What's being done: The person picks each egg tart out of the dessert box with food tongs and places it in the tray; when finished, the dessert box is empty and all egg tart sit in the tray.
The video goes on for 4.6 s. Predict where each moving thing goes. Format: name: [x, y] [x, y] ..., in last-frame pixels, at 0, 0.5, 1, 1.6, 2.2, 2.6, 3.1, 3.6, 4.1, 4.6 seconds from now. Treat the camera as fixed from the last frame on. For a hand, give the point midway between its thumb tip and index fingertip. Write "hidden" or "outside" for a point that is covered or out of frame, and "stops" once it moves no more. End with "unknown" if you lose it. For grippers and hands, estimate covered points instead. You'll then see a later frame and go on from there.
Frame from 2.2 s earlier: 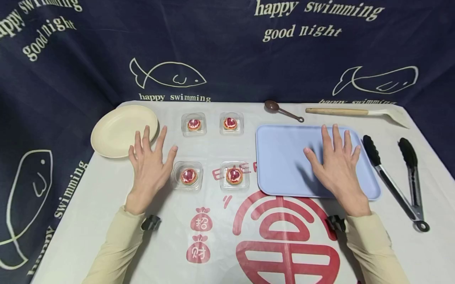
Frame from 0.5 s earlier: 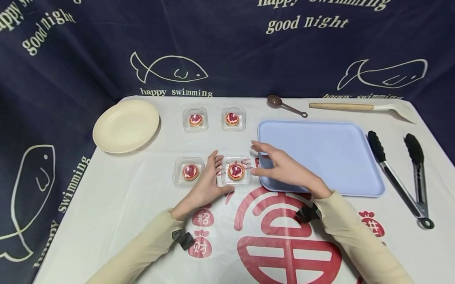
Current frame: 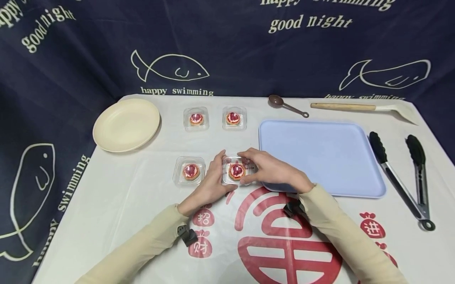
clear plastic dome lid: [237, 171] [237, 170] [238, 170] [238, 169] [239, 168] [239, 164] [241, 162] [238, 171] [239, 200] [240, 211]
left hand: [235, 169] [237, 170] [237, 169] [238, 170] [238, 169] [240, 167] [242, 161] [239, 168] [240, 199] [240, 213]
right hand: [243, 169] [242, 171] [242, 170] [242, 171] [242, 169] [244, 164] [251, 156] [250, 173] [249, 202] [250, 215]

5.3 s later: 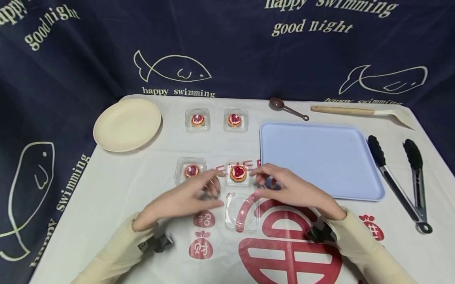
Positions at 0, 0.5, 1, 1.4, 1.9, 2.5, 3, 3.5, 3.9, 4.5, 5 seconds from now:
left hand: [228, 192] [182, 158] [189, 172] stops
right hand: [258, 186] [249, 154] [220, 152] [203, 165] [199, 173] [199, 172] [199, 172] [199, 172] [199, 175] [199, 174] [194, 169]

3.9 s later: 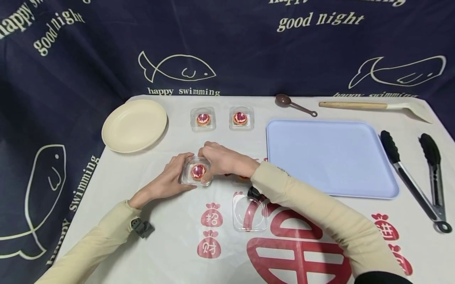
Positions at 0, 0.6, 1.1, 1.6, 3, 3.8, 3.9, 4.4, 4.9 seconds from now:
clear plastic dome lid: [198, 170] [198, 169] [195, 167] [192, 160] [196, 208] stops
left hand: [198, 171] [197, 171] [197, 172] [195, 162] [196, 211] [194, 205] [195, 196] [218, 133] [234, 120]
right hand: [205, 174] [205, 174] [200, 169] [203, 159] [209, 210] [218, 191] [226, 178] [258, 120] [254, 110]

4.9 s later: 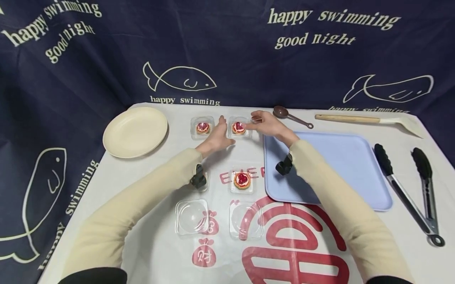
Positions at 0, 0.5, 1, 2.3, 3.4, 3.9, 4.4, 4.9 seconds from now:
left hand: [233, 129] [239, 128] [240, 125] stops

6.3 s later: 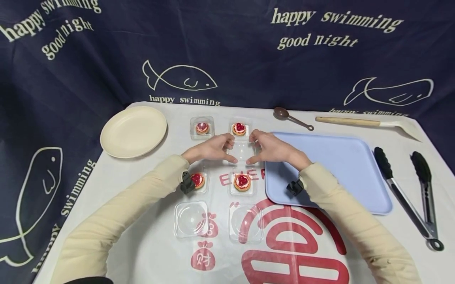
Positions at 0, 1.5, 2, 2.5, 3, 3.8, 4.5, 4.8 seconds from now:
left hand: [240, 152] [199, 127] [203, 125] stops
right hand: [253, 153] [251, 139] [234, 128] [212, 122] [210, 127] stops

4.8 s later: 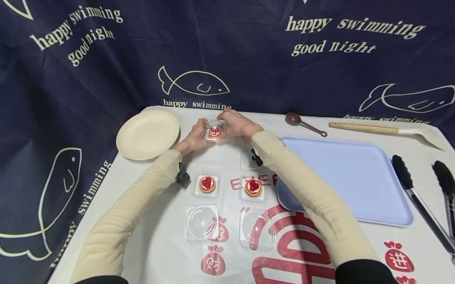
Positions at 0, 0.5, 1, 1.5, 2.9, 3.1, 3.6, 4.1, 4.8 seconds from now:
clear plastic dome lid: [215, 129] [216, 128] [213, 124] [215, 123] [214, 144] [213, 150] [212, 155] stops
left hand: [216, 131] [216, 130] [214, 126] [215, 122] [212, 145] [211, 149] [210, 155] [209, 153] [231, 163]
right hand: [222, 130] [223, 130] [220, 119] [226, 120] [224, 144] [223, 149] [223, 157] [225, 157] [244, 144]

